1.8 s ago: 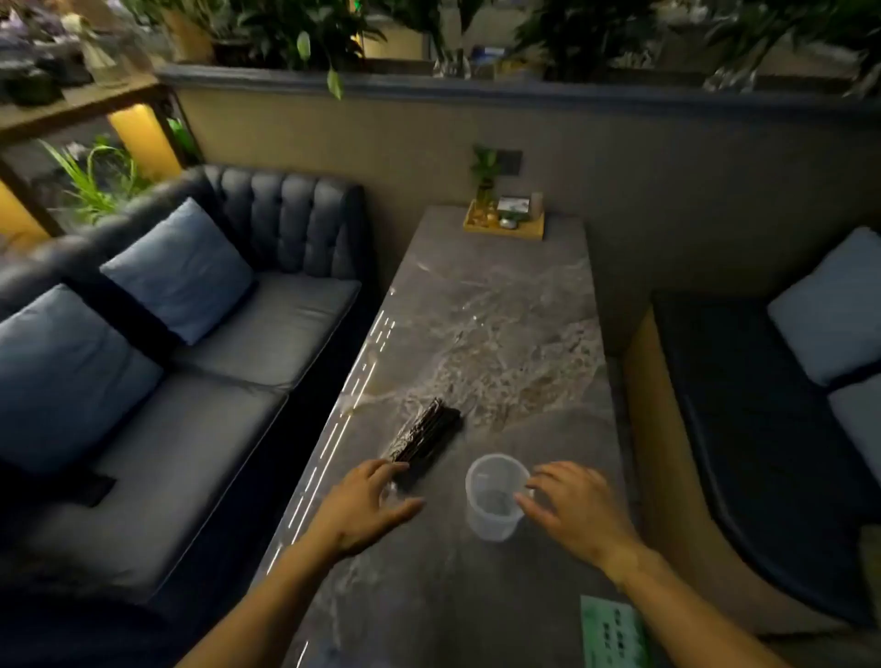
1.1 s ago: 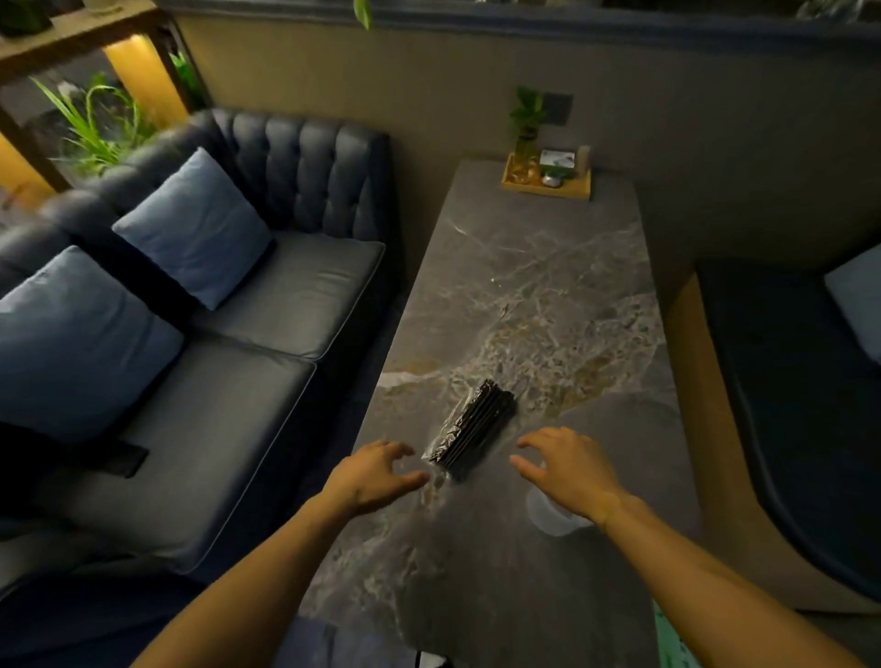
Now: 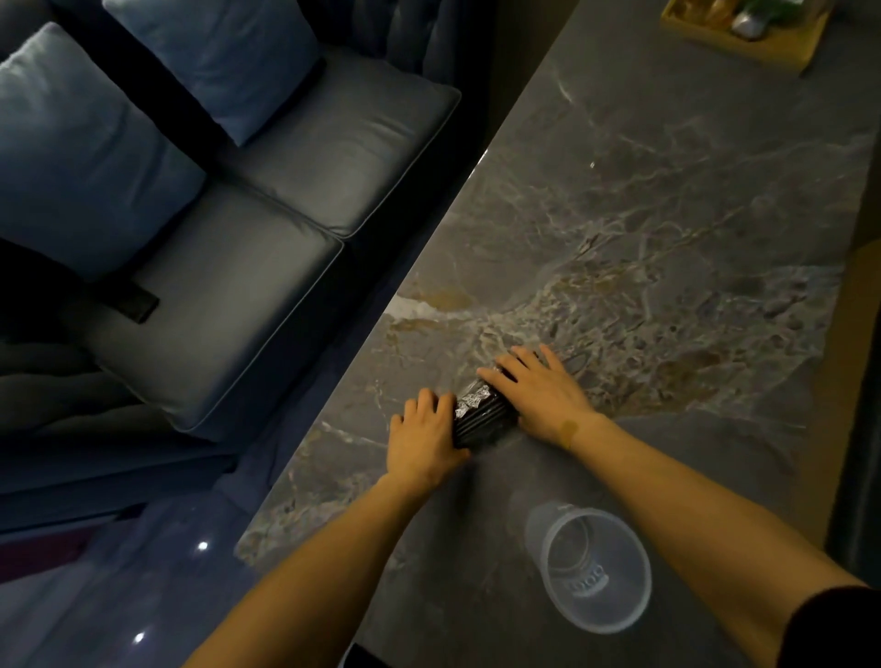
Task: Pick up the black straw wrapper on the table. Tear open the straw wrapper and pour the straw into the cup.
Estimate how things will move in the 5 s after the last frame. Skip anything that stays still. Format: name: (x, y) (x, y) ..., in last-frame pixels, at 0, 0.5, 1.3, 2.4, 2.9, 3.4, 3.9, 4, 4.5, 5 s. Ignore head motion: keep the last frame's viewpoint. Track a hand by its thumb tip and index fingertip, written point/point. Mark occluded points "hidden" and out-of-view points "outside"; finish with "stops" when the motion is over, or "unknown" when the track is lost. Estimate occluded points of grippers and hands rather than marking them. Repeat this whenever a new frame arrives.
bundle of black straws: (489, 412) (500, 411) (561, 512) outside outside outside outside outside outside outside
clear plastic wrapper: (485, 406) (499, 407) (581, 523) outside outside outside outside outside outside outside
left hand: (475, 446)/(450, 405) (480, 443)/(468, 407) (496, 608)/(511, 563) (777, 569)/(820, 647) outside/(744, 603) outside/(718, 635) (693, 651)/(684, 637) outside outside outside
right hand: (521, 405)/(484, 365) (535, 416)/(515, 383) (540, 542)/(604, 469) (542, 663)/(693, 646) outside outside/(773, 662) outside outside outside outside

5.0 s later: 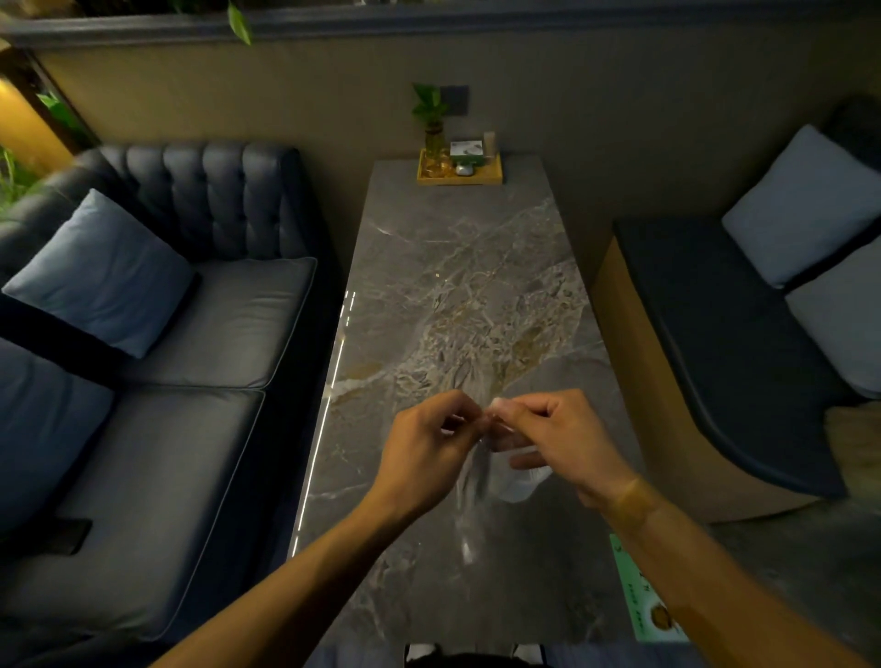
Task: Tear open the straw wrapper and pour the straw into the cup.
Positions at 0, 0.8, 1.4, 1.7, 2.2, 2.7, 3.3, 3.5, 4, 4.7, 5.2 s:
bundle of black straws: (476, 471) (474, 402) (484, 441) (489, 442) (441, 448) (406, 446) (438, 442) (440, 439) (447, 428) (458, 415) (467, 412)
clear plastic wrapper: (476, 467) (470, 407) (475, 403) (485, 399) (460, 422) (435, 437) (464, 440) (464, 435) (461, 424) (463, 410) (473, 401)
left hand: (482, 420)/(480, 425) (432, 346)/(438, 351) (424, 318)/(442, 325) (463, 513)/(464, 430) (400, 502)/(416, 456) (359, 478)/(388, 434) (402, 462)/(425, 425) (408, 453)/(437, 405) (433, 420)/(439, 400) (467, 379)/(459, 360) (509, 337)/(498, 338)
right hand: (497, 402)/(486, 417) (539, 404)/(531, 339) (480, 394)/(480, 368) (490, 393)/(495, 366) (517, 421)/(544, 404) (516, 432)/(526, 421) (555, 446)/(559, 443) (560, 445)/(563, 442) (558, 443)/(559, 436) (545, 441)/(540, 432) (563, 447)/(554, 442)

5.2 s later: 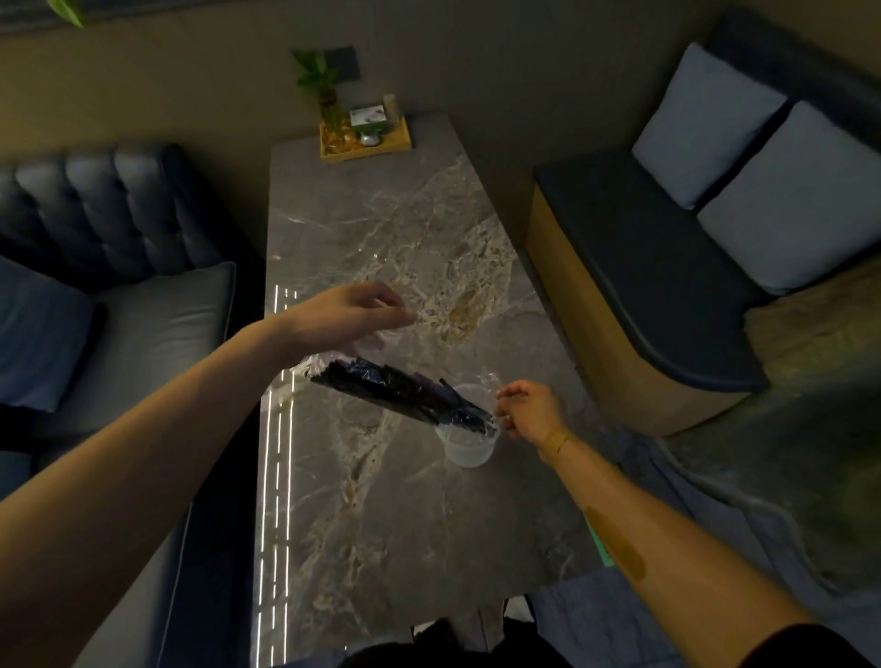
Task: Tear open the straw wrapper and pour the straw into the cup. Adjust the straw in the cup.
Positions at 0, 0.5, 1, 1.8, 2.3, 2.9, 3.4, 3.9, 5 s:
bundle of black straws: (405, 394) (411, 395) (456, 405) stops
clear plastic wrapper: (403, 383) (401, 381) (428, 351) (413, 322) (378, 288) (277, 440) (329, 515) (322, 502) (327, 466)
left hand: (415, 312)/(411, 314) (332, 392)/(336, 369) (368, 344)/(371, 325) (343, 298)/(356, 276) (279, 274)/(290, 254) (201, 393)/(198, 396) (294, 457)/(288, 451) (300, 484)/(289, 473) (440, 398)/(423, 374)
right hand: (507, 407)/(497, 404) (505, 405)/(497, 400) (500, 399)/(498, 399) (487, 394)/(484, 391) (476, 363)/(475, 363) (366, 462)/(372, 445) (349, 498)/(353, 492) (343, 480)/(355, 475) (460, 399)/(443, 361)

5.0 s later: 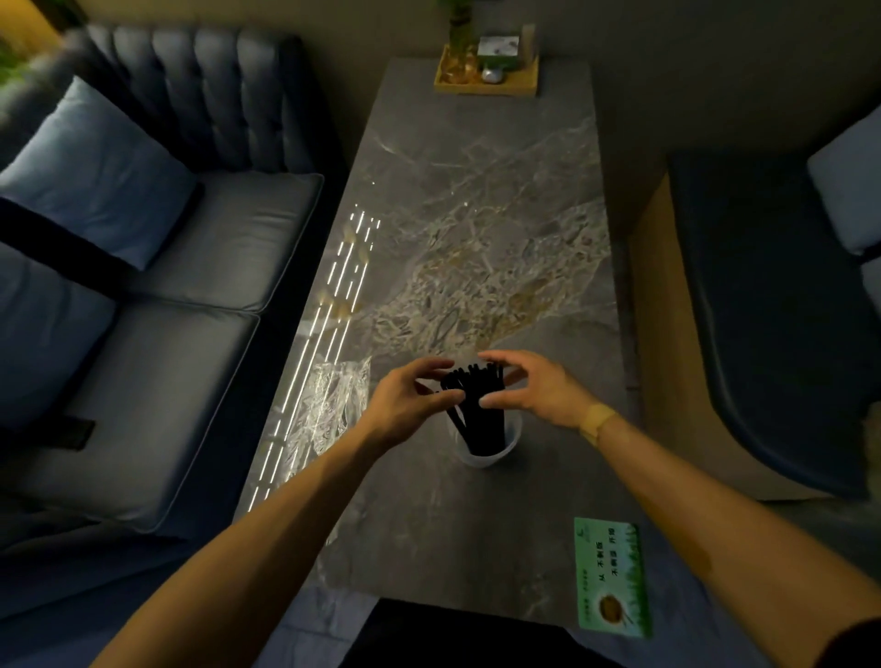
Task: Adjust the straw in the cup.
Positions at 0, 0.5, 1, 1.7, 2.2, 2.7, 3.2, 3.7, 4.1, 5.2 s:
left hand: (461, 394)/(453, 361) (474, 401)/(473, 368) (474, 388)/(474, 372) (511, 408)/(517, 353) (482, 373)/(489, 370) (423, 425)/(427, 379) (449, 420)/(446, 395) (452, 420)/(445, 403) (445, 428)/(439, 393) (433, 433)/(422, 394)
right hand: (483, 403)/(480, 353) (484, 406)/(478, 367) (478, 395)/(478, 374) (487, 437)/(496, 385) (493, 421)/(492, 381) (460, 426)/(481, 363) (438, 433)/(452, 375) (444, 427)/(454, 387) (449, 441)/(459, 372) (466, 419)/(479, 369)

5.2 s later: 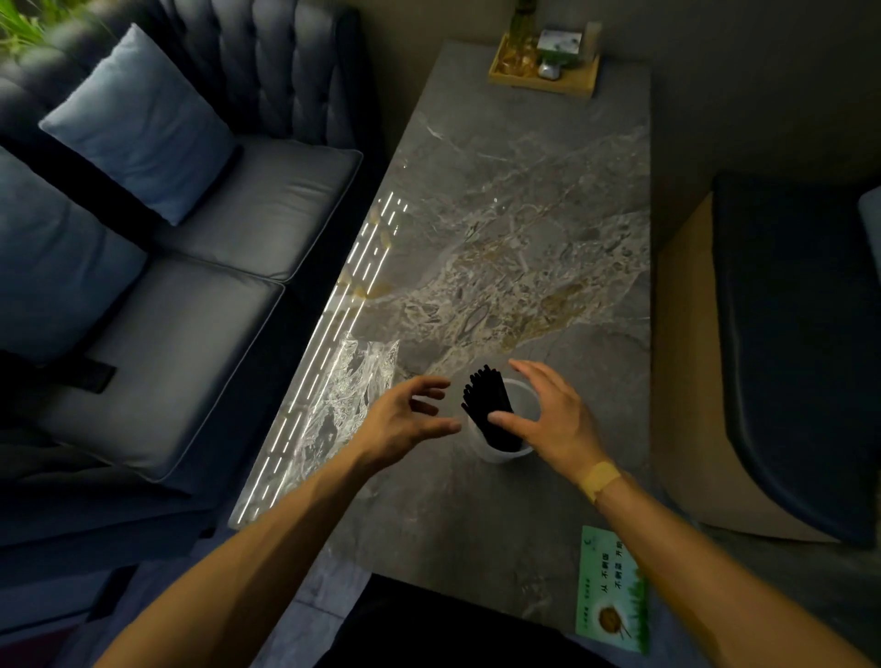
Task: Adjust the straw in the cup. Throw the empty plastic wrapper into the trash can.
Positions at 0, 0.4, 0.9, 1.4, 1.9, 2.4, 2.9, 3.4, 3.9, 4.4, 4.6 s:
clear plastic wrapper: (344, 416) (344, 416) (344, 416) (348, 424) (330, 390) (361, 384) outside outside outside hidden hidden
left hand: (460, 423)/(451, 383) (318, 447)/(321, 427) (291, 438)/(289, 423) (316, 428)/(316, 410) (300, 392)/(295, 388) (310, 375)/(296, 367) outside/(539, 662) outside outside outside unknown
right hand: (493, 414)/(511, 366) (388, 454)/(403, 428) (363, 436)/(397, 437) (373, 438)/(377, 436) (359, 405)/(369, 400) (404, 422)/(412, 423) outside outside unknown

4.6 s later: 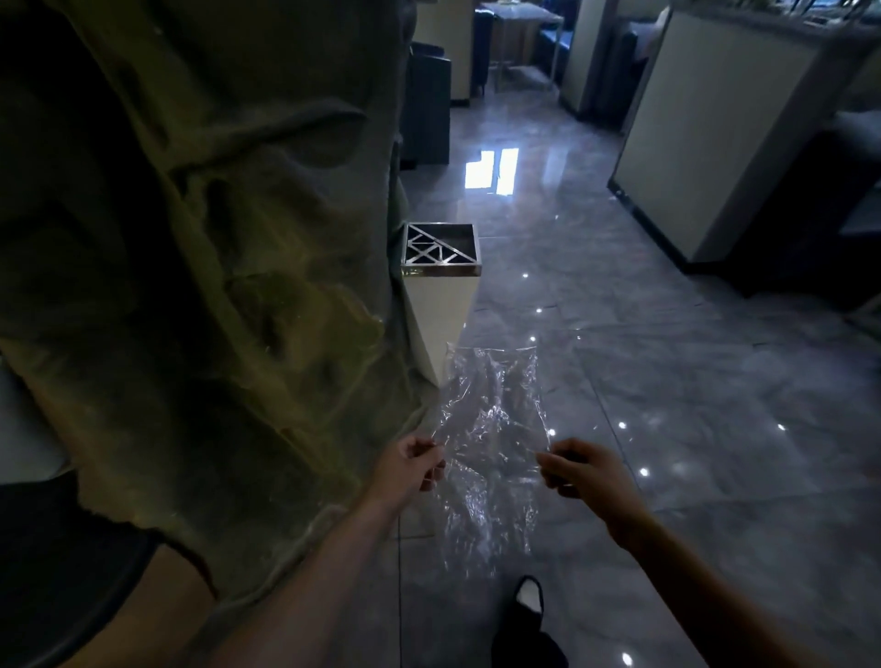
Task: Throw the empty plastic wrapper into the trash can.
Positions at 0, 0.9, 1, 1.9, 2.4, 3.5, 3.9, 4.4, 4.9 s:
clear plastic wrapper: (490, 456) (549, 262) (539, 244) (480, 203) (489, 199) (482, 199) (473, 212) (458, 203) (458, 203)
left hand: (442, 452)/(441, 449) (511, 277)/(509, 281) (504, 263)/(503, 267) (464, 228)/(465, 223) (481, 225)/(482, 225) (483, 228)/(484, 223) (469, 242)/(475, 238) (467, 239)/(474, 240) (477, 213)/(478, 219)
right hand: (539, 458)/(542, 465) (576, 262)/(576, 265) (565, 246)/(564, 249) (494, 201)/(491, 202) (483, 199)/(483, 203) (470, 205)/(471, 205) (462, 214)/(464, 216) (464, 211)/(467, 216) (479, 189)/(475, 195)

